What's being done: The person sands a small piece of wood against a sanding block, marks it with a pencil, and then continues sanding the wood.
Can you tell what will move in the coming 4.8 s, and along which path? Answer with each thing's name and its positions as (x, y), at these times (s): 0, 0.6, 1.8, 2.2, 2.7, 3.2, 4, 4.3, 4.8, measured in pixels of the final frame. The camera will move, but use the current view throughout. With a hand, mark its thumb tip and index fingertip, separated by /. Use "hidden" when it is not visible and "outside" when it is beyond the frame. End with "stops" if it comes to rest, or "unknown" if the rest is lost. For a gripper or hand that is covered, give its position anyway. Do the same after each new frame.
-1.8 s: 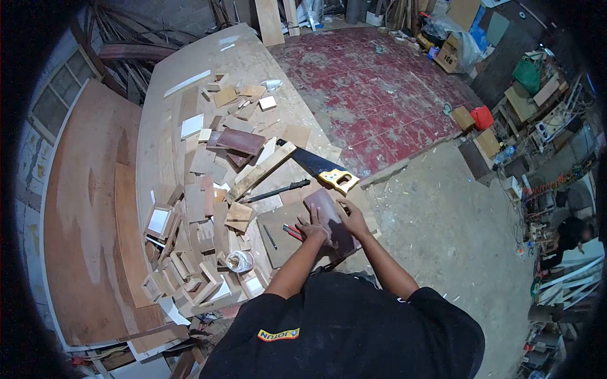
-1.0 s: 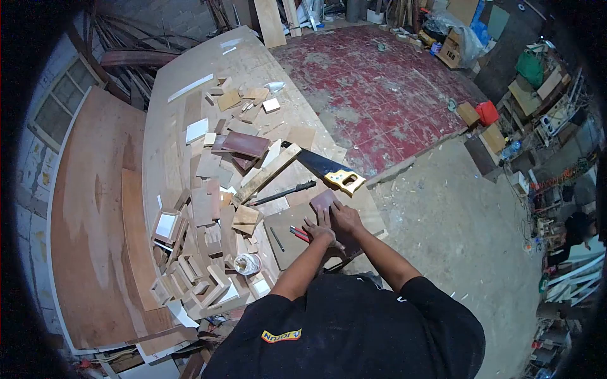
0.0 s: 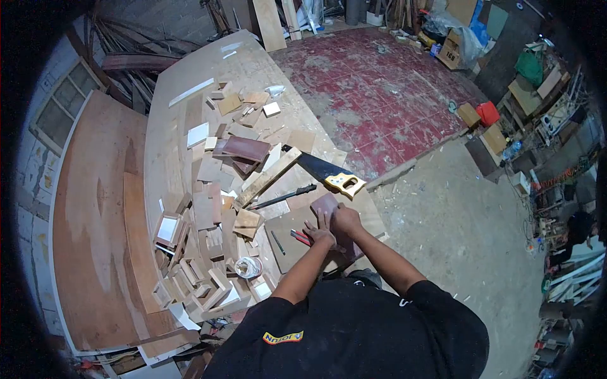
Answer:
right hand: (335, 221)/(338, 216) (340, 225)/(342, 220) (342, 229)/(342, 223) (337, 223)/(335, 212) (334, 217)/(335, 212) (340, 232)/(340, 227) (335, 217)/(335, 211) (344, 236)/(346, 234) (335, 222)/(335, 214)

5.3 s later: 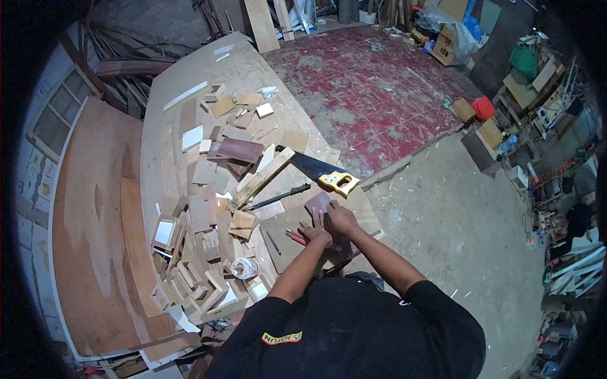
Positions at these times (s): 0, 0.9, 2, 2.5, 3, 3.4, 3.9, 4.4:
right hand: (331, 218)/(331, 211) (331, 215)/(328, 204) (330, 226)/(328, 214) (332, 219)/(332, 215) (333, 226)/(333, 216) (336, 220)/(337, 216) (338, 232)/(339, 226) (330, 216)/(331, 211)

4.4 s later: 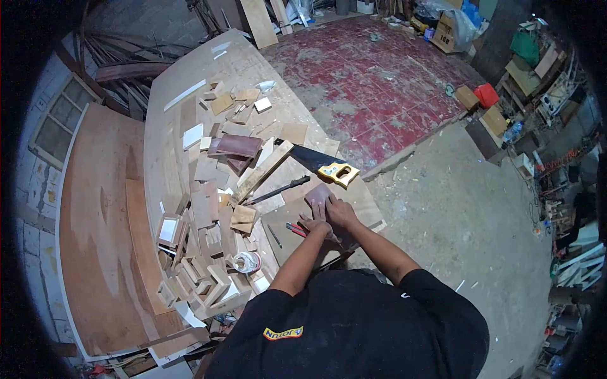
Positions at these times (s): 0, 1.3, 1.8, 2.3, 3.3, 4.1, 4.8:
small light wood piece: hidden (334, 197) hidden hidden (344, 191) (344, 197) (345, 202)
left hand: (337, 239)/(319, 203) (337, 239)/(318, 204) (333, 237)/(319, 204) (335, 239)/(318, 204) (337, 237)/(318, 203) (336, 235)/(319, 203) (330, 220)/(319, 204)
right hand: (330, 208)/(331, 203) (333, 208)/(333, 202) (341, 227)/(341, 221) (325, 209)/(328, 205) (345, 196)/(343, 185) (342, 205)/(343, 185) (349, 199)/(339, 188)

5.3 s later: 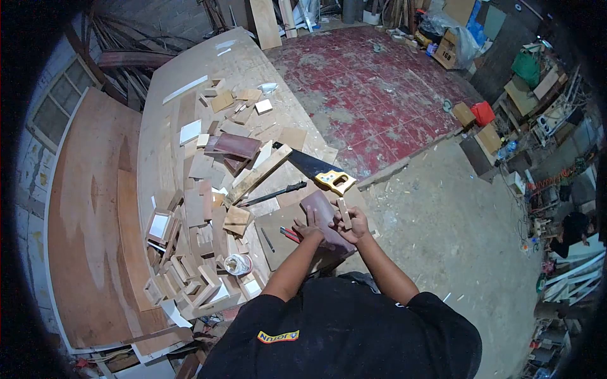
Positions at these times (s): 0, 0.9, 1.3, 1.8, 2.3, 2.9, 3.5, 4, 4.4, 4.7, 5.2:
small light wood piece: (344, 213) hidden hidden hidden hidden hidden hidden hidden hidden hidden (343, 200)
right hand: (348, 209)/(334, 202) (324, 214)/(325, 207) (333, 225)/(334, 219) (329, 219)/(330, 214) (322, 214)/(325, 211) (324, 213)/(327, 210) (330, 216)/(331, 210) (337, 226)/(339, 226) (328, 214)/(330, 211) (335, 230)/(337, 226) (341, 207)/(342, 202)

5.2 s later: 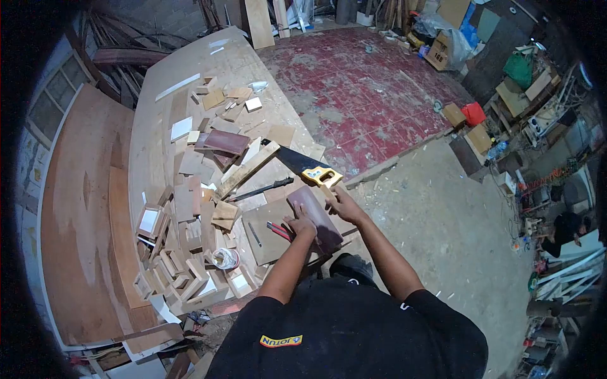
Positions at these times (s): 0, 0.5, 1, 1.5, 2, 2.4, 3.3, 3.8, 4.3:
small light wood piece: (328, 194) (341, 179) (333, 175) (334, 184) (331, 186) (326, 192) (306, 197) stops
left hand: (314, 237)/(304, 210) (313, 229)/(305, 208) (293, 222)/(290, 211) (303, 221)/(298, 205) (320, 214)/(303, 198) (325, 195)/(319, 190) (320, 235)/(307, 225) stops
right hand: (326, 201)/(328, 196) (338, 185)/(337, 183) (332, 181)/(329, 181) (335, 182)/(328, 184) (335, 191)/(330, 183) (332, 198)/(329, 193) (307, 205)/(313, 201) stops

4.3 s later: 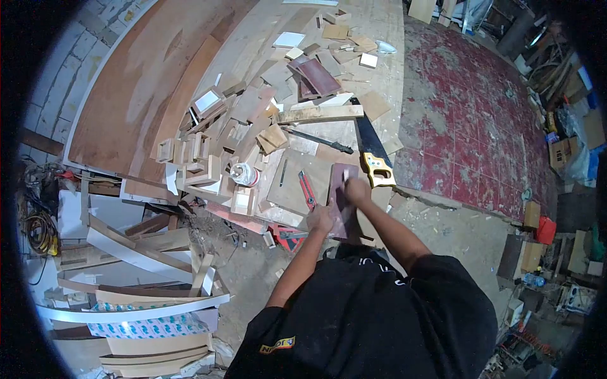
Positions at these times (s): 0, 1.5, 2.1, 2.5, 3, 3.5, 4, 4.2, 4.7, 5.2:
small light wood piece: (346, 176) (347, 165) (347, 161) (346, 162) (343, 159) (339, 155) (335, 175) (318, 176) (310, 184) (313, 196)
left hand: (336, 219)/(332, 199) (335, 220)/(331, 199) (335, 219)/(333, 197) (335, 220)/(333, 200) (332, 216)/(333, 198) (332, 219)/(329, 211) (319, 178)/(319, 169) (314, 171)/(315, 158) (300, 171)/(298, 168) (297, 179)/(295, 180)
right hand: (344, 185)/(350, 186) (343, 174)/(349, 170) (343, 169)/(348, 164) (340, 170)/(346, 167) (341, 184)/(344, 179) (339, 153)/(343, 143) (338, 184)/(337, 176) (320, 187)/(323, 178) (311, 192)/(315, 185) (311, 201)/(315, 198)

